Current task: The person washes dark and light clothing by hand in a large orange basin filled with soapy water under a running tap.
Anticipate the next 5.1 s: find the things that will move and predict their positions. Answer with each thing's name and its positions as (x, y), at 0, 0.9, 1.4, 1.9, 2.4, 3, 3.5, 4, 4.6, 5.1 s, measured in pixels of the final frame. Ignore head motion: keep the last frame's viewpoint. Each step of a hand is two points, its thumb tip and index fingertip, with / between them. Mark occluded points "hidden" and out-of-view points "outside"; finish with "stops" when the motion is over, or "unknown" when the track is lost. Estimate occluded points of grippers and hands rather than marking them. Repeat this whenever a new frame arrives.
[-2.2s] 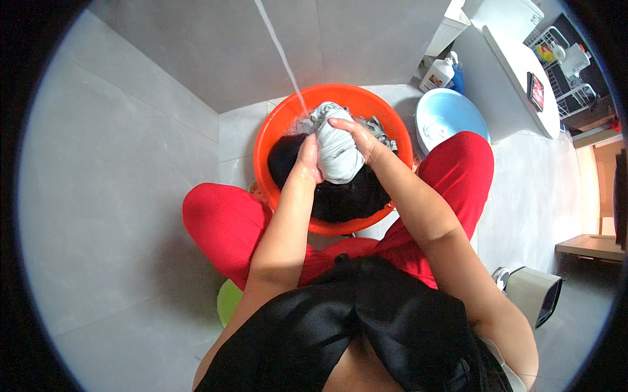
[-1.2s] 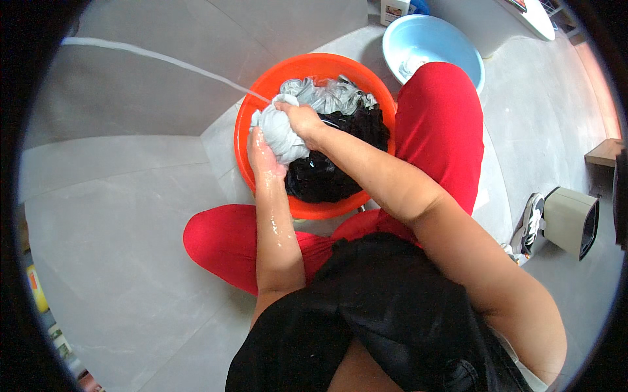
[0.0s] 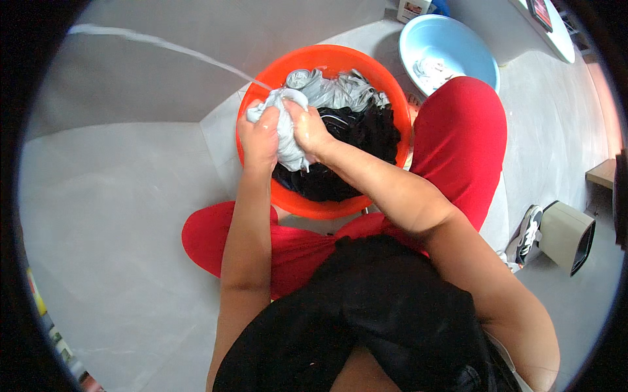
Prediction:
small pale grey garment: (284, 127) (441, 75) stops
light grey drawstring trousers: (337, 91) (305, 88) (311, 97) (309, 101) (330, 94) (327, 98) (312, 98) (329, 99) (305, 107) (318, 95)
left hand: (272, 109)/(274, 102) (281, 105)/(271, 102) (287, 94)/(288, 97) (277, 99)/(295, 83) (314, 105)/(301, 91) (279, 92)/(301, 87) (280, 96)/(279, 93) (305, 101)/(294, 96) (271, 98)/(290, 88) (306, 112)/(280, 104)
right hand: (286, 101)/(275, 110) (332, 79)/(333, 53) (331, 103)/(319, 93) (279, 141)/(282, 130) (319, 114)/(317, 100) (300, 100)/(302, 93) (314, 78)/(328, 68) (326, 116)/(335, 111) (258, 143)/(260, 127) (323, 109)/(323, 88)

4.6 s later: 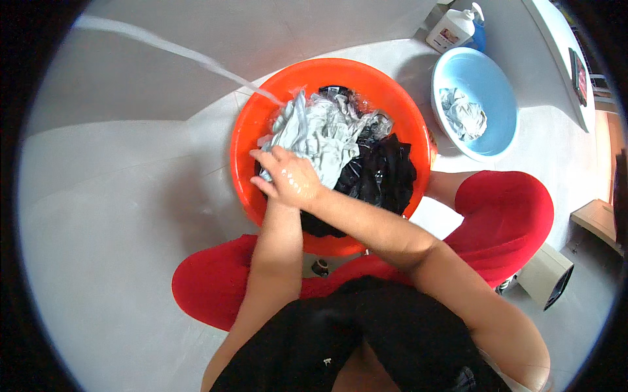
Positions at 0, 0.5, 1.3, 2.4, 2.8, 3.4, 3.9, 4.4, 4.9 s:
light grey drawstring trousers: (320, 135) (331, 116) (329, 115) (306, 147) (303, 112) (349, 119) (332, 121) (323, 166) (345, 153)
left hand: (279, 116)/(303, 105) (315, 134)/(285, 118) (284, 100)/(312, 100) (232, 130)/(244, 119) (151, 78)/(206, 62) (304, 179)/(286, 159) (264, 133)/(263, 119) (261, 128)/(273, 121) (318, 159)/(306, 139)
right hand: (261, 174)/(264, 153) (334, 132)/(337, 108) (319, 129)/(317, 117) (374, 134)/(372, 121) outside (348, 173)/(313, 147) (370, 72)/(361, 59) (323, 183)/(302, 129) (351, 105)/(342, 105)

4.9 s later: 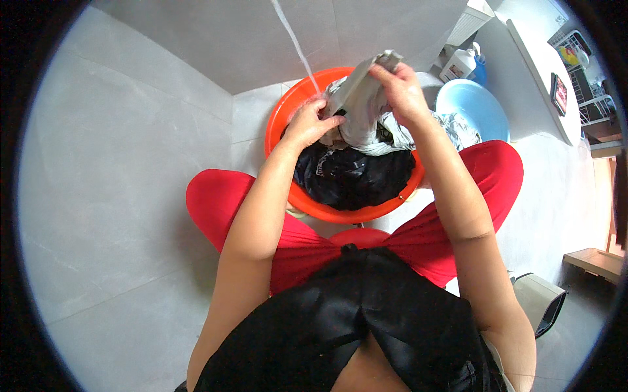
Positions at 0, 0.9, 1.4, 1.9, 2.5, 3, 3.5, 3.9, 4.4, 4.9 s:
light grey drawstring trousers: (363, 110) (438, 92) (395, 91) (356, 124) (358, 134) (356, 128) (357, 119) (338, 119) (335, 121) (333, 125)
left hand: (342, 120)/(336, 108) (376, 125)/(373, 122) (261, 49)/(265, 47) (241, 62)/(233, 43) unknown
right hand: (372, 64)/(367, 66) (537, 64)/(526, 46) (508, 52)/(497, 47) (412, 61)/(410, 70) (355, 107)/(368, 110) (360, 101)/(357, 84) (389, 139)/(394, 129) (354, 135)/(360, 125) (326, 171)/(323, 160) (349, 141)/(359, 127)

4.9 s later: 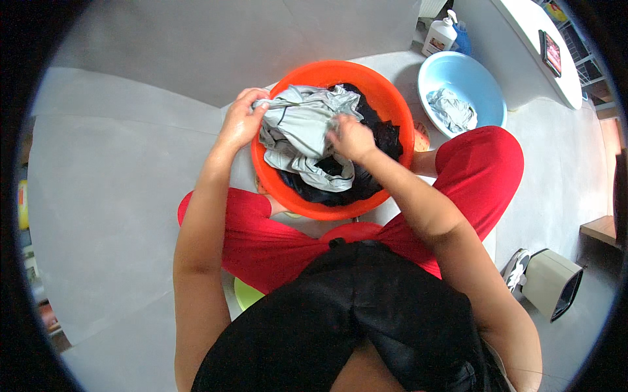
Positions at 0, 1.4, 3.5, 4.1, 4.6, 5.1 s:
light grey drawstring trousers: (306, 127) (288, 136) (303, 103) (327, 128) (326, 137) (327, 107)
left hand: (268, 106)/(268, 102) (269, 69)/(277, 57) (269, 44)/(273, 37) (331, 132)/(331, 123) (332, 137)/(330, 132) (319, 92)/(313, 72)
right hand: (327, 139)/(336, 123) (296, 91)/(289, 62) (321, 28)/(330, 27) (346, 124)/(349, 120) (345, 131)/(347, 129) (300, 73)/(301, 69)

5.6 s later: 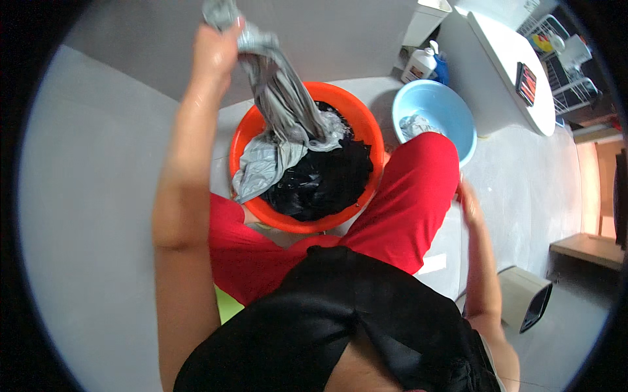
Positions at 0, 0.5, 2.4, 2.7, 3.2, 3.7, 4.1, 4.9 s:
light grey drawstring trousers: (280, 110) (253, 66) (260, 88) (313, 127) (320, 145) (305, 137) (303, 142) (326, 150)
left hand: (239, 20)/(241, 22) outside unknown
right hand: (458, 177)/(446, 178) (466, 196)/(439, 209) (280, 149)/(260, 117) (327, 118)/(336, 110) (318, 140)/(322, 135) (295, 146)/(282, 138) (265, 151)/(277, 135) (312, 140)/(311, 128)

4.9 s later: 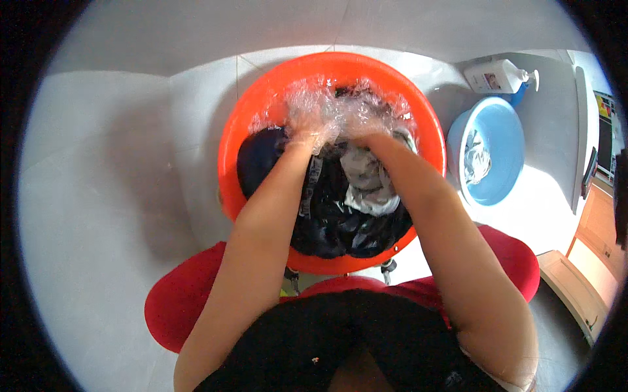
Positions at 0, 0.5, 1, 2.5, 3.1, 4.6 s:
light grey drawstring trousers: (358, 147) (341, 173) (342, 137) (341, 129) (336, 128) (336, 143)
left hand: (336, 117)/(320, 98) (287, 119)/(322, 115) (304, 134)/(283, 119) (218, 227)/(345, 103) (312, 155)/(311, 115) (322, 149)/(317, 133)
right hand: (340, 129)/(339, 109) (303, 224)/(292, 199) (351, 133)/(357, 97) (387, 130)/(385, 103) (343, 160)/(344, 129) (348, 110)/(363, 106)

